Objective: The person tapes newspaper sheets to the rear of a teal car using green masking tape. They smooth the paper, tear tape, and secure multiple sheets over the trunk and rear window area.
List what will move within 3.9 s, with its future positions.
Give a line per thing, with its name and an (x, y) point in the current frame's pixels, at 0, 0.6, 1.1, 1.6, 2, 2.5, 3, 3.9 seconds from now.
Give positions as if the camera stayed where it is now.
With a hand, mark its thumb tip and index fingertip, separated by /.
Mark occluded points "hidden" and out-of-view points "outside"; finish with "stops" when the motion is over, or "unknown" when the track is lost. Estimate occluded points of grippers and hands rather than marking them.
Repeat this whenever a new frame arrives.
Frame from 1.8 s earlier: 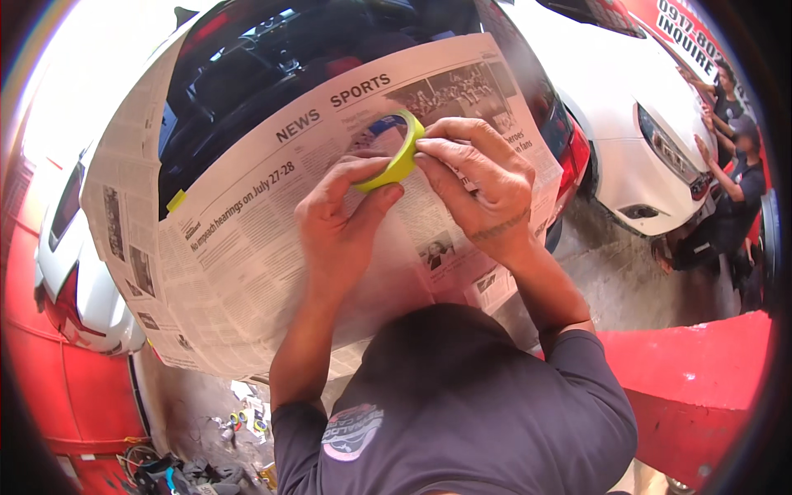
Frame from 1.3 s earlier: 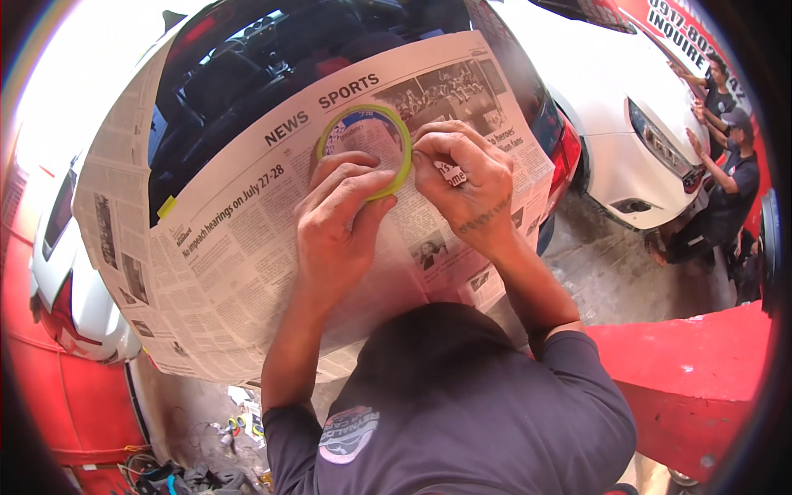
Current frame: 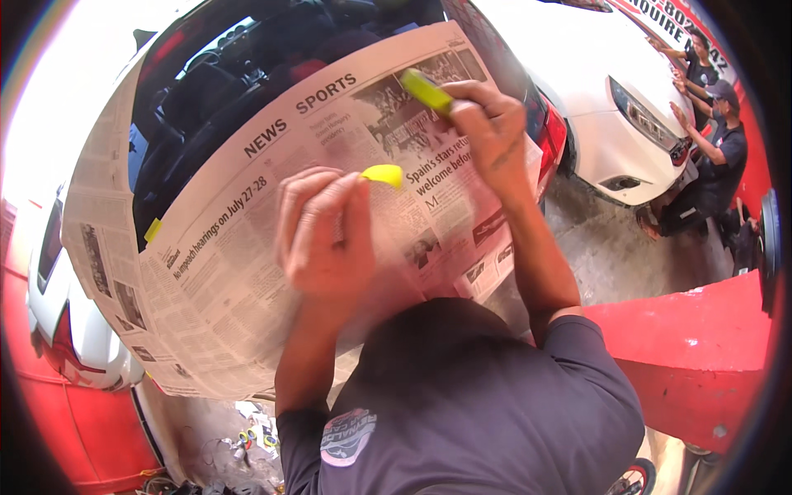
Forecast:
green masking tape roll: (428, 93) (446, 165) (477, 75) (470, 58) (467, 58) (489, 57) (517, 73) (533, 195)
piece of green tape: (382, 176) (426, 126) (446, 36) (429, 24) stops
left hand: (370, 179)/(361, 178) (353, 132)/(349, 109) (421, 97)/(425, 69) (431, 87)/(434, 36) (427, 95)/(431, 24) (429, 98)/(412, 33) (498, 80)/(487, 44) (539, 230)/(546, 214)
right hand: (461, 108)/(435, 95) (442, 126)/(436, 126) (448, 34)/(453, 39) (430, 23)/(434, 24) (433, 26)/(430, 24) (451, 28)/(452, 16) (516, 42)/(495, 23) (564, 211)/(567, 203)

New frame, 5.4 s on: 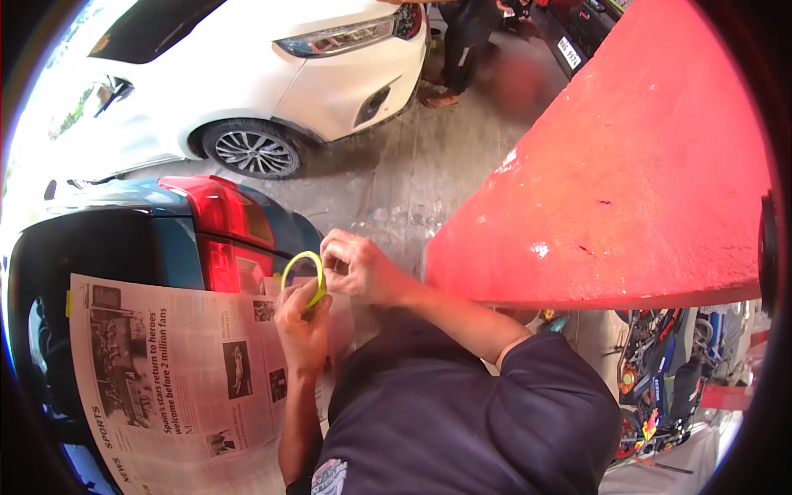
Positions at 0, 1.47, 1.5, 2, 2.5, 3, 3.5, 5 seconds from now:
green masking tape roll: (303, 281) (343, 311) (344, 311) (298, 319) (293, 315) (289, 315) (293, 315) (306, 336)
piece of green tape: hidden (313, 300) (314, 300) (273, 298) (268, 293) (266, 294) (269, 295) (259, 295)
left hand: (326, 299)/(319, 279) (308, 305)/(306, 302) (308, 305)/(305, 301) (262, 336)/(252, 315) (262, 339)/(259, 315) (264, 326)/(263, 299) (266, 329)/(262, 308) (255, 318)/(252, 282)
right hand: (327, 273)/(327, 270) (325, 299)/(327, 300) (325, 300)/(328, 301) (280, 298)/(275, 300) (271, 295)/(269, 298) (267, 295)/(266, 298) (272, 294)/(271, 297) (298, 322)/(277, 304)

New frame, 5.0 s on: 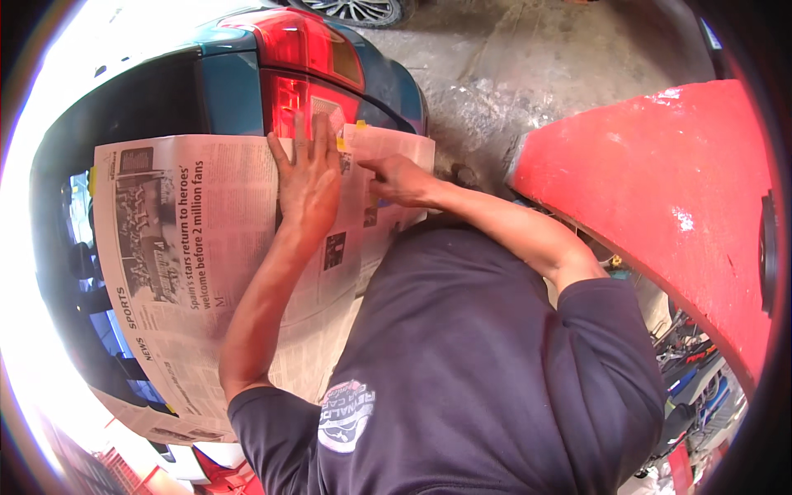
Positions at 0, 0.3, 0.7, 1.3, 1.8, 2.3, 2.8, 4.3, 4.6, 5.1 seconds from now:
green masking tape roll: (381, 198) (410, 152) (389, 131) (412, 132) (434, 148) (419, 155) (404, 92) (328, 355) (337, 341) (346, 309)
piece of green tape: hidden hidden hidden hidden hidden hidden (362, 259) (334, 353) (329, 350) (321, 346)
left hand: (325, 168)/(329, 126) (399, 172)/(398, 143) (412, 161)/(405, 140) (431, 158)/(433, 146) (417, 165)/(425, 155) (410, 171)/(394, 152) (361, 260)/(358, 258) (333, 338)/(340, 347) (327, 336)/(334, 345) (318, 331)/(327, 340)
right hand: (376, 180)/(355, 154) (434, 149)/(412, 140) (428, 142)/(425, 125) (450, 139)/(451, 130) (465, 134)/(463, 133) (445, 160)/(433, 150) (420, 74)/(409, 76) (317, 371)/(297, 368) (330, 362)/(308, 357) (334, 329)/(313, 325)

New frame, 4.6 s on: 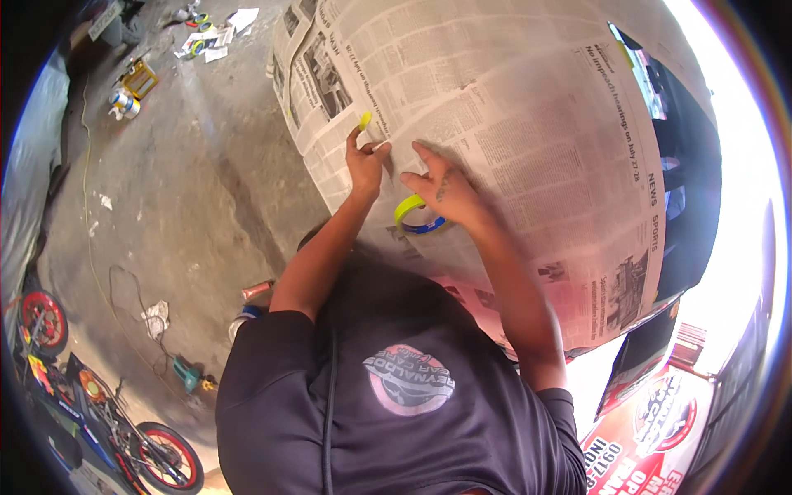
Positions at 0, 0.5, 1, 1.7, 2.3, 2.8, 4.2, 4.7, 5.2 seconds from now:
green masking tape roll: (421, 214) (404, 206) (403, 202) (401, 200) (396, 204) (378, 185) (596, 310) (590, 340) (571, 374)
piece of green tape: (365, 120) (373, 115) (374, 145) (391, 146) stops
left hand: (388, 146)/(362, 128) (400, 141)/(372, 123) (373, 150)/(375, 151) (394, 148)/(388, 154) (389, 152)/(382, 157) (391, 153)/(376, 155) (566, 318)/(583, 317) (566, 347)/(580, 348) (567, 361)/(572, 359)
right hand: (407, 176)/(420, 142) (400, 176)/(411, 146) (399, 177)/(413, 146) (397, 180)/(410, 147) (393, 181)/(405, 149) (378, 186)/(377, 178) (581, 336)/(595, 340) (574, 362)/(581, 365) (566, 399)/(572, 385)

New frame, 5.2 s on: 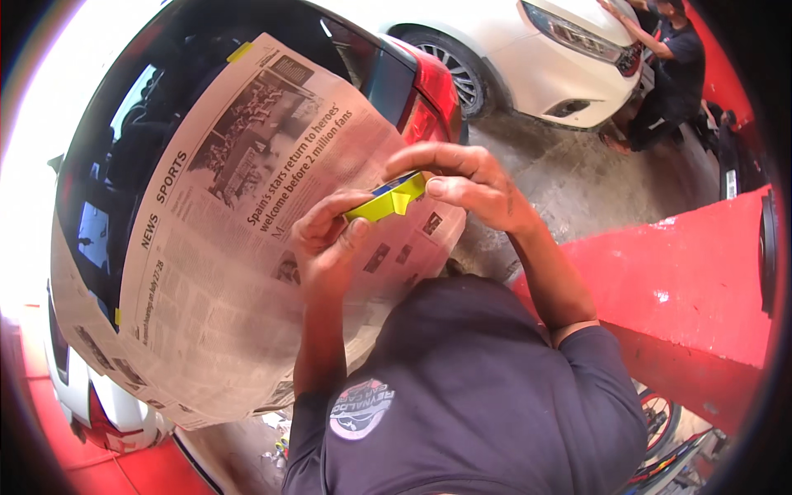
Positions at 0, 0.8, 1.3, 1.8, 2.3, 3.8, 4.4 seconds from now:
green masking tape roll: (386, 198) (396, 112) (241, 246) (215, 292) (239, 371) (186, 327) (189, 322)
piece of green tape: hidden hidden hidden (232, 332) (212, 381) (197, 366) (198, 363)
left hand: (367, 222)/(367, 199) (100, 319)/(87, 320) (255, 303)/(217, 293) (239, 344)/(224, 348) (220, 384)/(212, 384) (232, 342)/(213, 350) (230, 342)/(213, 348)
right hand: (431, 184)/(405, 181) (417, 110)/(401, 102) (266, 259)/(248, 249) (233, 284)/(218, 286) (220, 368)/(218, 356) (191, 349)/(185, 339) (190, 346)/(183, 338)

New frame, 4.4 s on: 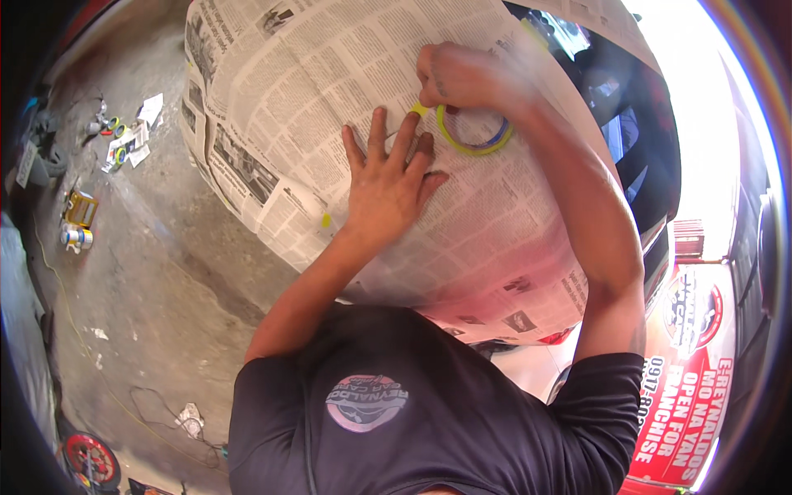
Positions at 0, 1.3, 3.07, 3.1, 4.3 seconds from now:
green masking tape roll: (475, 124) (633, 308) (627, 290) (627, 292) (642, 203)
newspaper sheet with landfill headline: (600, 22) (637, 25) (656, 214) (657, 216) (643, 166)
left hand: (441, 178)/(426, 140) (600, 24)/(623, 30) (610, 134)/(629, 117) (610, 132)/(629, 116) (606, 132)/(622, 103)
right hand: (431, 96)/(436, 85) (640, 311)/(647, 295) (606, 277)/(625, 266) (605, 279)/(625, 268) (622, 208)/(633, 188)

